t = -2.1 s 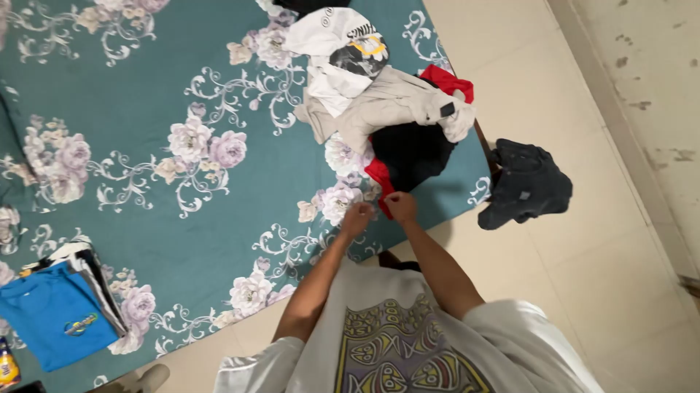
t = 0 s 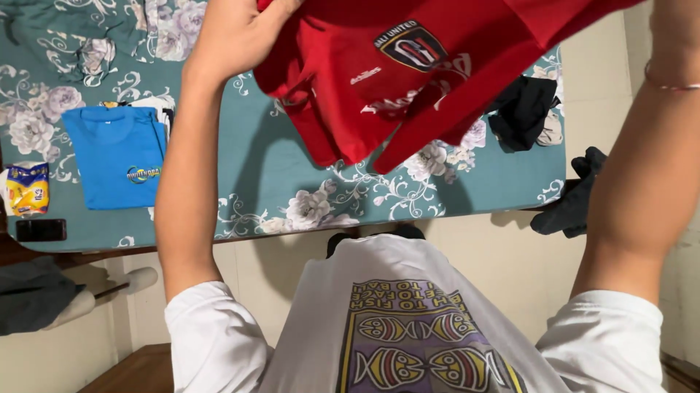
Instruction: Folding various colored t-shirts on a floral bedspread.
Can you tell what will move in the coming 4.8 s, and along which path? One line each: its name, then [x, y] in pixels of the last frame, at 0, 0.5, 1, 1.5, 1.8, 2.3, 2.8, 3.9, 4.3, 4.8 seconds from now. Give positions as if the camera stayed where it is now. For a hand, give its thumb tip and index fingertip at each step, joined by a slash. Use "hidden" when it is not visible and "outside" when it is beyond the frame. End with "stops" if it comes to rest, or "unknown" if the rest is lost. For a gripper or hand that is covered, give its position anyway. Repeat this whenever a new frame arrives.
red football jersey: [399, 66] [375, 56] [336, 40] [344, 114] [345, 117] [344, 116] [355, 121] outside [341, 38] [352, 137]

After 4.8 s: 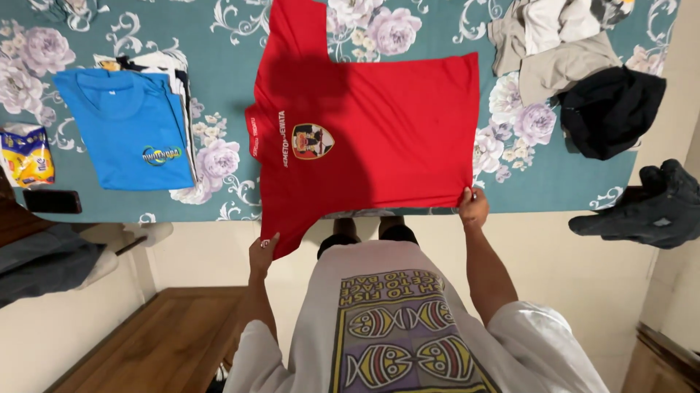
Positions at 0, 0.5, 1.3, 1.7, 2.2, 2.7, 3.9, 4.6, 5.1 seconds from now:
red football jersey: [366, 136] [360, 146] [360, 144] [363, 146] [368, 148] [356, 154] [354, 170] stops
left hand: [278, 233]/[276, 238] [276, 211]/[257, 211] [250, 123]/[238, 128] [282, 64]/[256, 41] [291, 42]/[279, 31] [262, 101]/[243, 102] [252, 119]/[252, 132] [255, 127]/[243, 126] [253, 128]/[249, 126]
right hand: [466, 185]/[469, 188] [457, 188]/[471, 185] [475, 100]/[481, 100] [464, 93]/[467, 66] [472, 90]/[476, 86] [474, 121]/[476, 119] [460, 137]/[473, 134] [465, 138]/[478, 123] [465, 129]/[464, 130]

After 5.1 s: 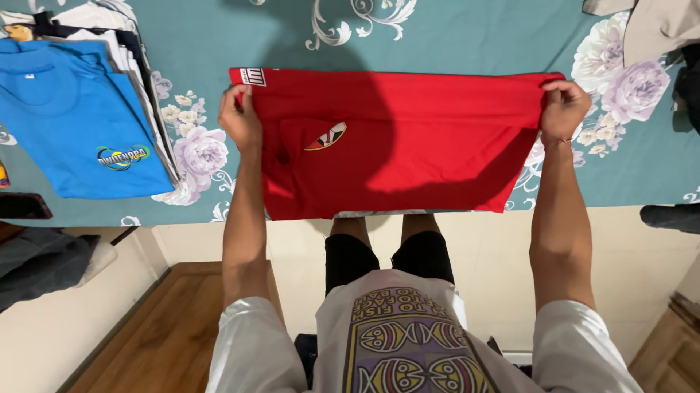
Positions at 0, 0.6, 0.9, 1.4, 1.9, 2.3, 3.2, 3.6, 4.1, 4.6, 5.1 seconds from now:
red football jersey: [392, 140] [395, 139] [393, 138] [391, 142] [387, 144] [386, 143] [376, 151] [380, 153] [381, 153] [395, 148] [403, 144]
left hand: [247, 87]/[242, 85] [272, 122]/[237, 111] [263, 126]/[230, 114] [324, 103]/[290, 72] [254, 94]/[237, 92] [241, 82]/[232, 84] [273, 180]/[272, 171] [266, 133]/[260, 116] [266, 109]/[242, 81] [311, 118]/[283, 90] [333, 106]/[295, 78]
right hand: [550, 83]/[549, 84] [539, 101]/[572, 89] [549, 96]/[581, 87] [443, 100]/[465, 65] [440, 101]/[480, 70] [444, 103]/[482, 76] [295, 164]/[280, 135] [304, 144]/[306, 131] [306, 117]/[314, 89] [340, 114]/[353, 78] [473, 91]/[513, 62]

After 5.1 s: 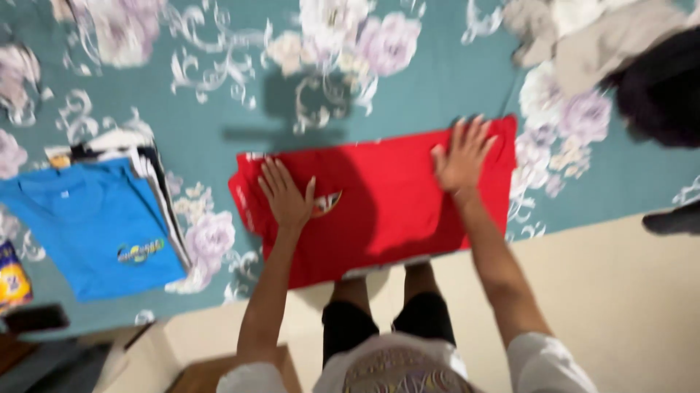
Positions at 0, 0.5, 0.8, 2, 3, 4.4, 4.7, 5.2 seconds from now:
red football jersey: [381, 202] [394, 201] [394, 198] [384, 182] [390, 188] [386, 185] [388, 189] [382, 187]
left hand: [313, 179]/[276, 160] [308, 187]/[276, 168] [291, 233]/[254, 241] [264, 234]/[271, 229] [273, 223]/[275, 217] [268, 223]/[270, 216] [263, 219]/[266, 212] [286, 243]/[281, 239]
right hand: [432, 148]/[460, 120] [474, 159]/[493, 131] [522, 184]/[551, 177] [522, 187]/[514, 189] [520, 183]/[525, 188] [512, 176]/[514, 175] [508, 177]/[515, 175] [366, 225]/[363, 221]

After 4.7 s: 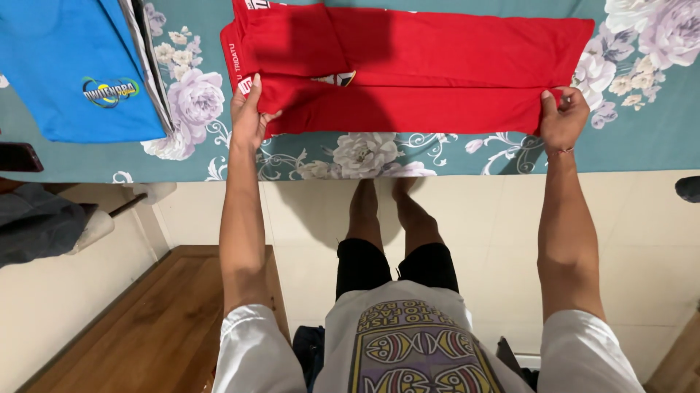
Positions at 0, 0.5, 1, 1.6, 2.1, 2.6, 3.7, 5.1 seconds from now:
red football jersey: [405, 74] [398, 72] [404, 76] [412, 76] [413, 74] [451, 75] [494, 87] [472, 72]
left hand: [257, 78]/[262, 72] [280, 117]/[276, 114] [270, 117]/[265, 123] [282, 100]/[272, 97] [286, 90]/[276, 70] [427, 111]/[423, 101] [407, 85]/[398, 86] [513, 127]/[514, 116]
right hand: [545, 90]/[553, 90] [372, 110]/[369, 109] [310, 104]/[322, 105] [451, 100]/[484, 71] [332, 62]/[333, 22] [391, 93]/[377, 60] [598, 129]/[567, 96] [505, 141]/[498, 132]

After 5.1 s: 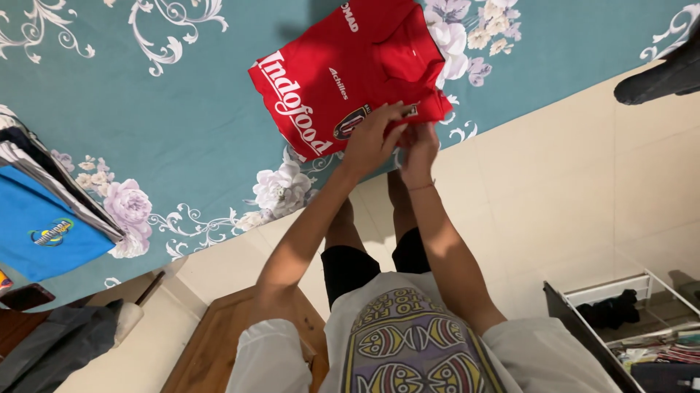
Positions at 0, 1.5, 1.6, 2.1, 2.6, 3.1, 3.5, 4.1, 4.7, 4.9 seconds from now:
red football jersey: [350, 79] [371, 87] [372, 85] [378, 88] [381, 96] [428, 93] [401, 112] [102, 178] outside outside
left hand: [399, 123]/[395, 111] [312, 122]/[287, 123] [310, 127]/[283, 129] [327, 144]/[305, 143] [328, 124]/[324, 125] [392, 135]/[396, 128] [386, 173]/[390, 159] [123, 271]/[125, 248] outside [23, 255]/[32, 243]
right hand: [425, 120]/[416, 114] [435, 99]/[438, 82] [439, 97]/[441, 78] [445, 86]/[448, 57] [361, 133]/[351, 98] [496, 145]/[501, 135] [413, 124]/[392, 110] [129, 141]/[103, 139] outside outside

